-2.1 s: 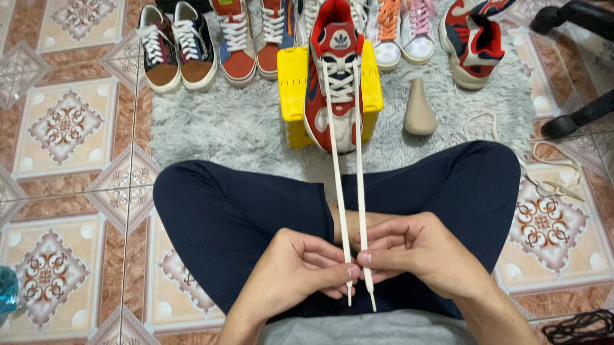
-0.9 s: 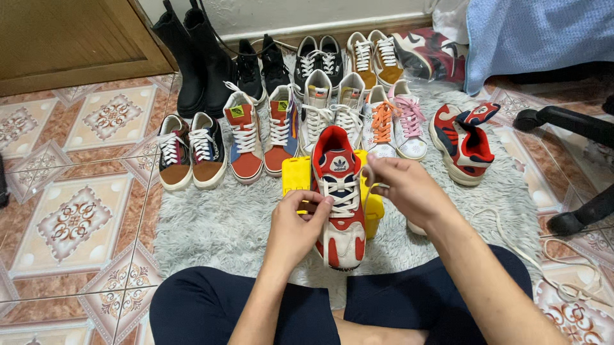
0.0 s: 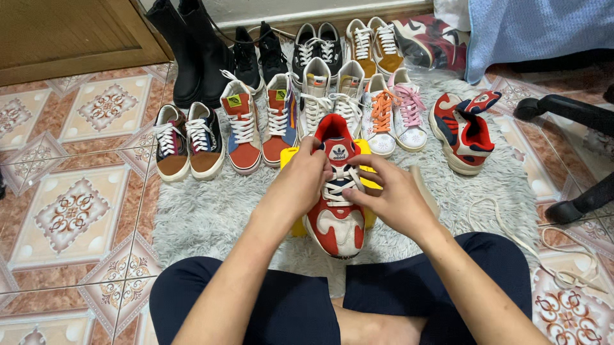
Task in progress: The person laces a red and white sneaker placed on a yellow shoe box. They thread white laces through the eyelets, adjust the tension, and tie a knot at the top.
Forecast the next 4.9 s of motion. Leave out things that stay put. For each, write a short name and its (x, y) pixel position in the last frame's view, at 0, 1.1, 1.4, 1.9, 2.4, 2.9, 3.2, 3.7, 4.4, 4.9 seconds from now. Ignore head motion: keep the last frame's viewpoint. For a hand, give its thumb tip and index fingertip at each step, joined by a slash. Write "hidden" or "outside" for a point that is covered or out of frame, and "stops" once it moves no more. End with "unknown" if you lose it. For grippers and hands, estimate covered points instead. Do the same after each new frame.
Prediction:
red and white laced sneaker: (336, 188) (342, 188) (345, 190) (348, 190) (343, 190) (340, 190) (340, 189) (340, 189) (334, 192) (332, 191)
white shoelace: (341, 183) (348, 181) (347, 184) (346, 186) (341, 184) (341, 185) (343, 184) (342, 184) (322, 187) (335, 186)
left hand: (330, 173)/(326, 176) (353, 186)/(350, 184) (352, 192)/(352, 189) (344, 173)/(346, 170) (329, 174)/(328, 170) (325, 174)/(321, 170) (332, 182)/(330, 172) (326, 180)/(323, 158) (325, 173)/(331, 172) (325, 187)/(319, 148)
right hand: (346, 193)/(348, 160) (362, 186)/(362, 175) (360, 187)/(357, 175) (362, 191)/(363, 170) (358, 174)/(351, 154) (365, 179)/(350, 162) (368, 180)/(352, 160) (366, 175)/(354, 159) (325, 183)/(326, 164) (337, 164)/(343, 164)

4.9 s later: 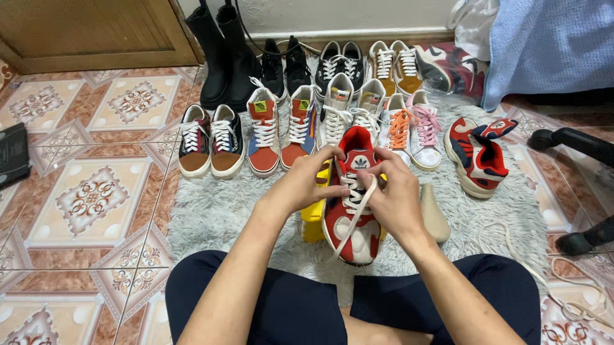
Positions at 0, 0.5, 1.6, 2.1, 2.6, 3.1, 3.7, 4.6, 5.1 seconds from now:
white shoelace: (355, 194) (362, 191) (417, 199) (408, 163) (395, 148) (392, 205) (344, 182) (342, 174) (338, 180)
left hand: (346, 193)/(344, 156) (361, 211)/(354, 207) (479, 237)/(485, 130) outside outside (294, 99)/(298, 130) (373, 221)/(372, 192) (283, 149)/(295, 149) (281, 156)/(299, 155)
right hand: (359, 172)/(365, 173) (366, 196)/(387, 173) (464, 169)/(438, 94) outside outside (570, 56)/(560, 80) (356, 156)/(353, 150) (349, 157)/(348, 157) (338, 160)/(338, 160)

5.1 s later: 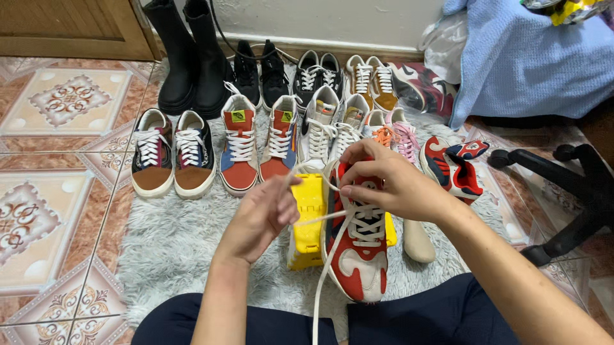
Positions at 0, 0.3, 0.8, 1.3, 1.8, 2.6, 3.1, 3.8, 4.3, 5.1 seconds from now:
white shoelace: (349, 215) (348, 213) (349, 213) (350, 215) (351, 218) (358, 211) (362, 211) (361, 210) (372, 216) (351, 214)
left hand: (276, 183)/(296, 182) (328, 218)/(307, 174) (338, 196)/(339, 190) (343, 196)/(340, 189) (357, 199)/(351, 175) (345, 189)/(348, 180) (338, 195)/(357, 180) (341, 191)/(353, 186) (351, 226)/(366, 195) (215, 166)/(201, 159)
right hand: (344, 190)/(344, 189) (336, 195)/(337, 194) (360, 194)/(356, 190) (355, 202)/(346, 184) (355, 198)/(348, 190) (491, 192)/(489, 182) (382, 203)/(382, 182) (403, 200)/(399, 202) (377, 258)/(360, 253) (300, 315)/(308, 311)

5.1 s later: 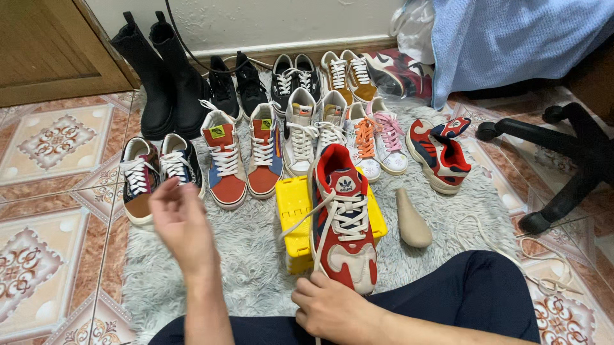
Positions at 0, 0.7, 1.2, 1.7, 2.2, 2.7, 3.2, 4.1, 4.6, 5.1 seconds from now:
white shoelace: (338, 211) (350, 209) (346, 211) (365, 206) (356, 210) (357, 215) (343, 201) (342, 206) stops
left hand: (191, 186)/(176, 181) (326, 223)/(343, 188) (356, 205)/(356, 188) (364, 196)/(365, 184) (362, 191)/(367, 185) (363, 191)/(368, 186) (284, 188)/(284, 183) (348, 205)/(351, 190) (355, 190)/(350, 182) (345, 191)/(350, 184)
right hand: (301, 318)/(308, 314) (400, 263)/(366, 249) (468, 159)/(471, 158) (393, 192)/(387, 172) (377, 192)/(371, 190) (364, 208)/(360, 180) (358, 209)/(356, 174) (356, 184)/(354, 191) (360, 191)/(370, 200) (362, 189)/(359, 187)

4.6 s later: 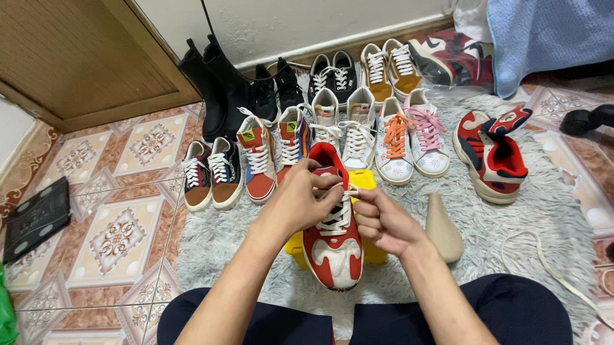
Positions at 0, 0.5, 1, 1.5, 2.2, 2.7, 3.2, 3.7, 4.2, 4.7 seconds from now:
white shoelace: (338, 209) (335, 209) (336, 207) (332, 204) (332, 204) (335, 203) (335, 208) (330, 206) (326, 206) (320, 207)
left hand: (339, 191)/(342, 183) (335, 192)/(343, 185) (339, 185)/(339, 184) (324, 172)/(325, 165) (325, 184)/(322, 186) (340, 208)/(345, 175) (340, 185)/(343, 179) (321, 187)/(313, 182) (312, 196)/(308, 191) (291, 206)/(287, 193)
right hand: (355, 192)/(365, 201) (352, 190)/(353, 188) (369, 180)/(363, 184) (366, 184)/(344, 168) (358, 189)/(341, 170) (345, 184)/(346, 197) (376, 180)/(360, 160) (367, 192)/(351, 165) (358, 219)/(359, 197) (327, 245)/(346, 208)

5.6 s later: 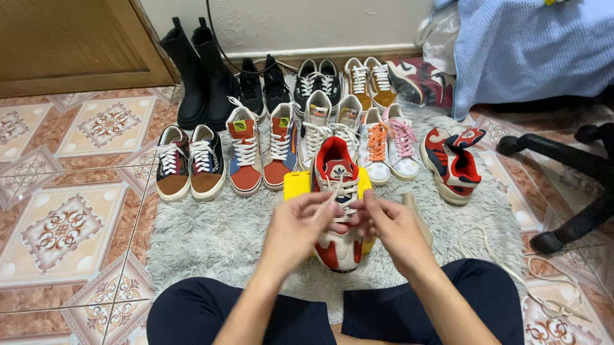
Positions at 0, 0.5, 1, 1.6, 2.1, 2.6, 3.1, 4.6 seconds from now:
white shoelace: (341, 196) (344, 213) (344, 217) (350, 244) (346, 238) (341, 200) (341, 200) (338, 191)
left hand: (334, 208)/(334, 196) (341, 233)/(331, 233) (343, 247)/(350, 245) (357, 316)/(363, 317) (351, 325)/(350, 325) (314, 256)/(303, 233) (323, 207)/(321, 180) (319, 204)/(314, 187)
right hand: (365, 192)/(353, 207) (362, 199)/(349, 208) (365, 241)/(347, 241) (367, 299)/(354, 307) (368, 313)/(357, 310) (364, 269)/(378, 214) (341, 270)/(372, 187) (321, 193)/(334, 195)

